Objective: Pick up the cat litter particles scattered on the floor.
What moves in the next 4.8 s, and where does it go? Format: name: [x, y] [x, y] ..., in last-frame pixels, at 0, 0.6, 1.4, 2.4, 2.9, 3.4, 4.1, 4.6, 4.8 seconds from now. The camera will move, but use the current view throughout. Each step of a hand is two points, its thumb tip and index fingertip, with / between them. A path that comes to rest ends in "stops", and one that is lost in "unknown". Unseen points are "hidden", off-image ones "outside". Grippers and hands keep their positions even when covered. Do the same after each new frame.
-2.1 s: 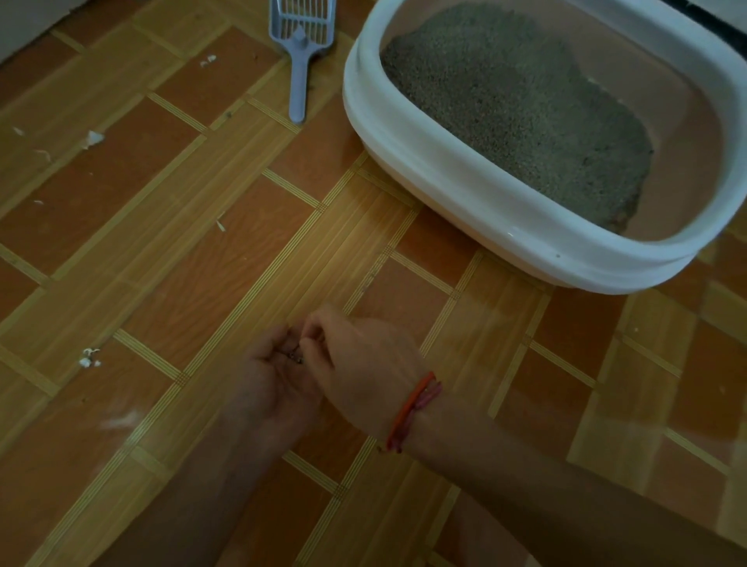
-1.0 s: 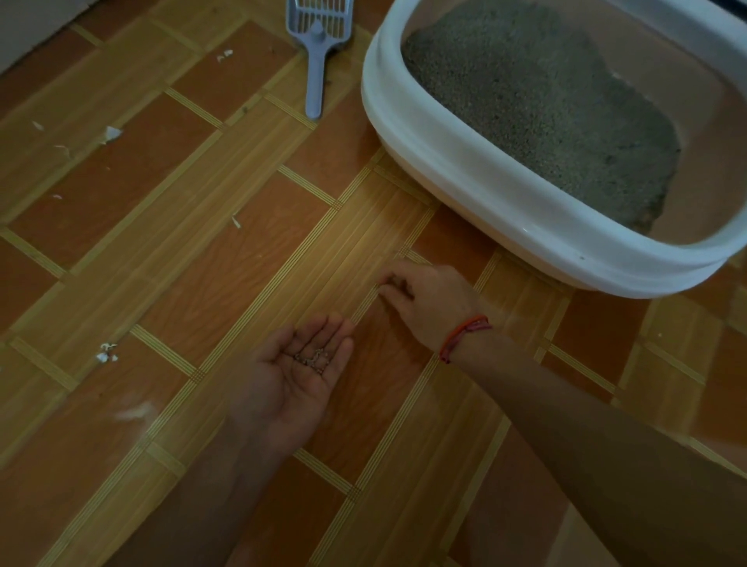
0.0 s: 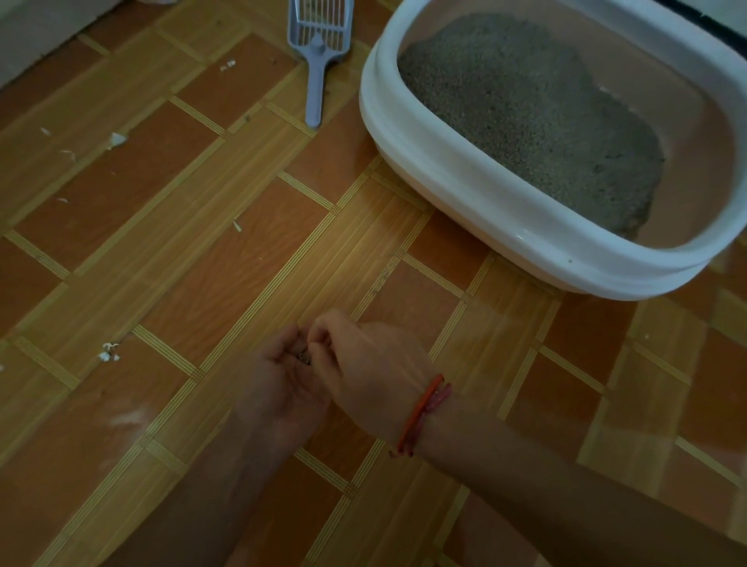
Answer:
left hand: [311, 332]/[322, 335] [301, 323]/[335, 322] [302, 322]/[336, 320] [302, 325]/[334, 327] [303, 322]/[337, 320] stops
right hand: [310, 333]/[314, 332] [369, 291]/[366, 293] [385, 276]/[387, 284] [339, 315]/[337, 317] [382, 269]/[388, 267] [387, 265]/[391, 271] [316, 344]/[320, 342] [388, 278]/[387, 280] [397, 261]/[400, 257]

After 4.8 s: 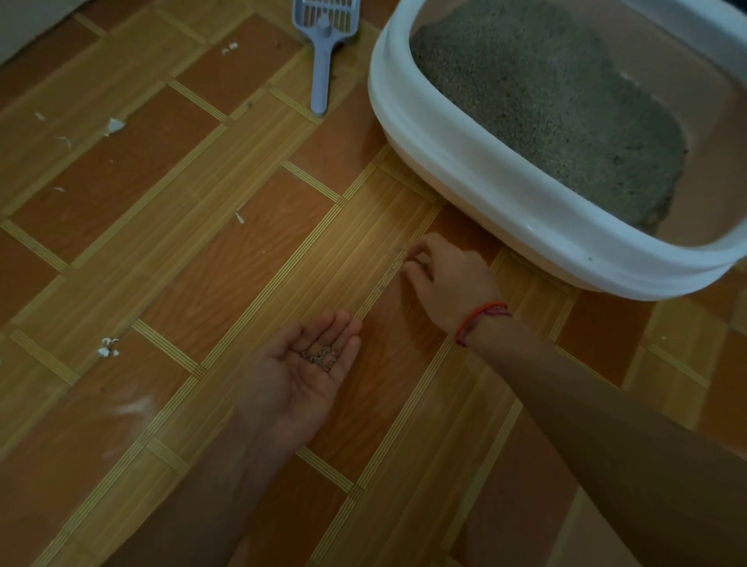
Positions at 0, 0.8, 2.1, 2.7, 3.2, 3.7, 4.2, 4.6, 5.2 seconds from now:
small pile of cat litter granules: [321, 357] [321, 357] [314, 370] [303, 365] [302, 370] [316, 384] [311, 375] stops
left hand: [309, 318]/[345, 318] [307, 320]/[343, 319] [297, 330]/[332, 331] [294, 330]/[325, 324] [289, 332]/[324, 330] [315, 350]/[338, 358] [302, 339]/[336, 341] [302, 333]/[337, 336] [302, 333]/[336, 335]
right hand: [406, 257]/[408, 252] [388, 264]/[391, 270] [384, 314]/[382, 316] [386, 304]/[384, 307] [390, 305]/[397, 314] [320, 365]/[325, 361] [379, 322]/[376, 317] [386, 306]/[383, 302] [374, 303]/[377, 308]

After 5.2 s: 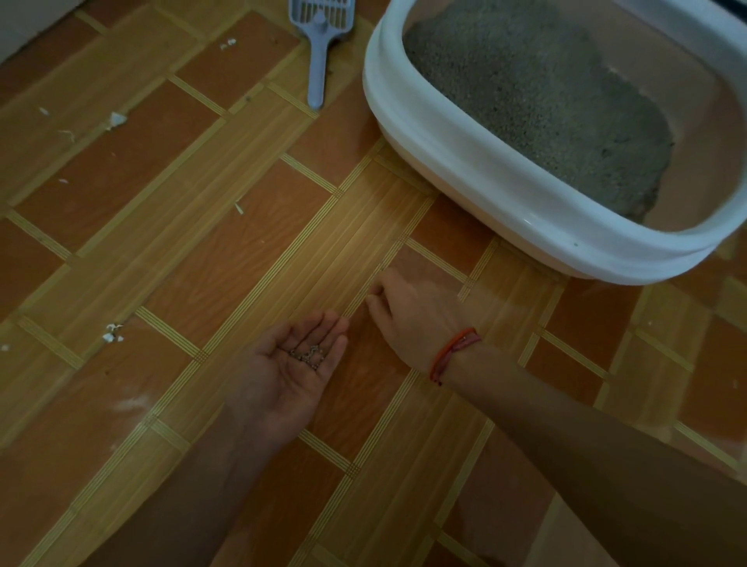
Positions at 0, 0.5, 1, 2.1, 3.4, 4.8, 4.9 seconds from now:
right hand: [369, 289]/[373, 294] [310, 349]/[319, 340] [378, 274]/[381, 270] [378, 272]/[381, 277] [392, 254]/[390, 253] [314, 327]/[320, 326] [310, 334]/[318, 328]

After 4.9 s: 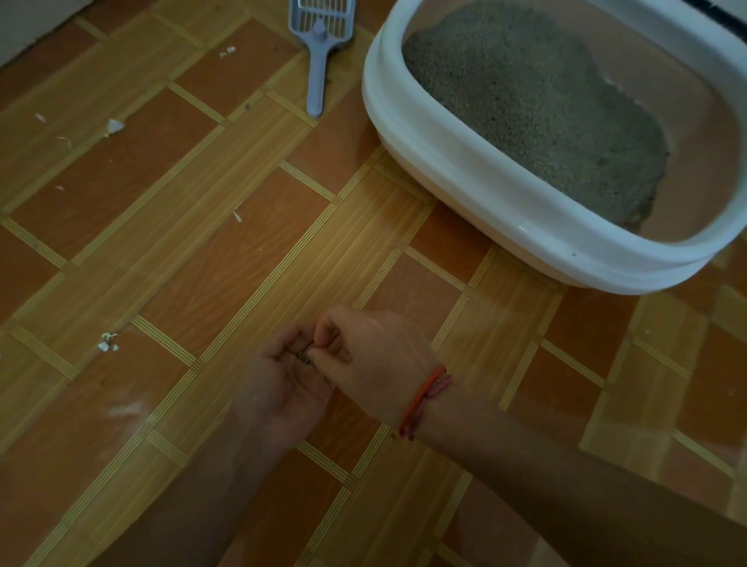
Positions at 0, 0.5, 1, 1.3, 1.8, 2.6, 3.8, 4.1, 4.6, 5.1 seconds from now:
small pile of cat litter granules: [303, 357] [319, 352] [322, 353] [320, 353] [318, 355] [302, 361] [313, 359] [328, 359] [331, 364] [328, 368]
left hand: [308, 322]/[334, 333] [313, 316]/[345, 317] [311, 318]/[345, 318] [311, 317]/[346, 317] [308, 319]/[345, 319] [295, 325]/[329, 325] [300, 321]/[330, 318] [321, 320]/[358, 322] [326, 328]/[361, 328] [321, 330]/[360, 332]
right hand: [309, 344]/[317, 338] [389, 273]/[388, 271] [400, 259]/[398, 261] [401, 257]/[401, 263] [379, 276]/[381, 285] [343, 294]/[340, 297] [314, 319]/[314, 323] [375, 295]/[371, 300] [453, 331]/[446, 333] [433, 325]/[429, 328]

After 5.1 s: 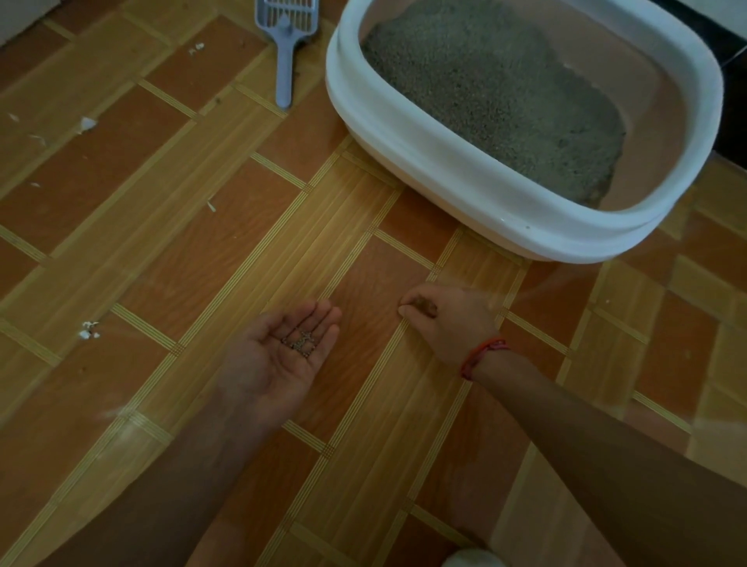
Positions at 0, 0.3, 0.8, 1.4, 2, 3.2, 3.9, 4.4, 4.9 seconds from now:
small pile of cat litter granules: [300, 344] [301, 345] [309, 348] [303, 337] [300, 336] [290, 326] stops
left hand: [293, 309]/[328, 308] [293, 309]/[326, 306] [309, 313]/[339, 317] [298, 304]/[328, 301] [294, 304]/[325, 302] [289, 293]/[316, 299] [285, 297]/[316, 295] [285, 296]/[315, 293] [277, 298]/[309, 291]
right hand: [401, 302]/[399, 305] [400, 299]/[401, 308] [317, 317]/[319, 320] [382, 257]/[379, 258] [365, 242]/[366, 250] [298, 316]/[303, 314] [353, 222]/[353, 225] [350, 224]/[351, 236] [304, 276]/[302, 284]

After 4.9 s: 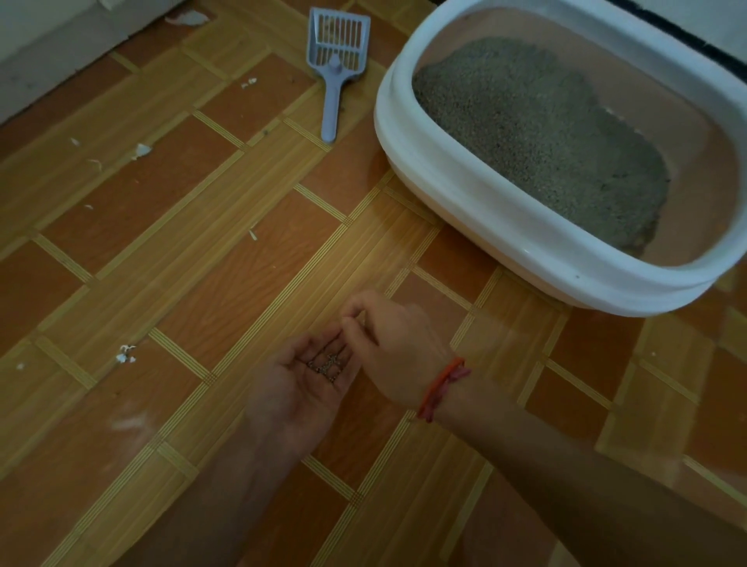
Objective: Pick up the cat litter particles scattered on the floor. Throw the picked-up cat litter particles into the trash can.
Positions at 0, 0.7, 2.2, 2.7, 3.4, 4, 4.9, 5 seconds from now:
small pile of cat litter granules: [326, 367] [323, 359] [309, 357] [321, 363] hidden hidden hidden hidden
left hand: [315, 333]/[348, 327] [316, 326]/[349, 325] [316, 330]/[338, 334] [298, 327]/[333, 336] unknown
right hand: [347, 315]/[344, 323] [404, 264]/[401, 265] [313, 346]/[316, 348] [335, 331]/[328, 339] unknown

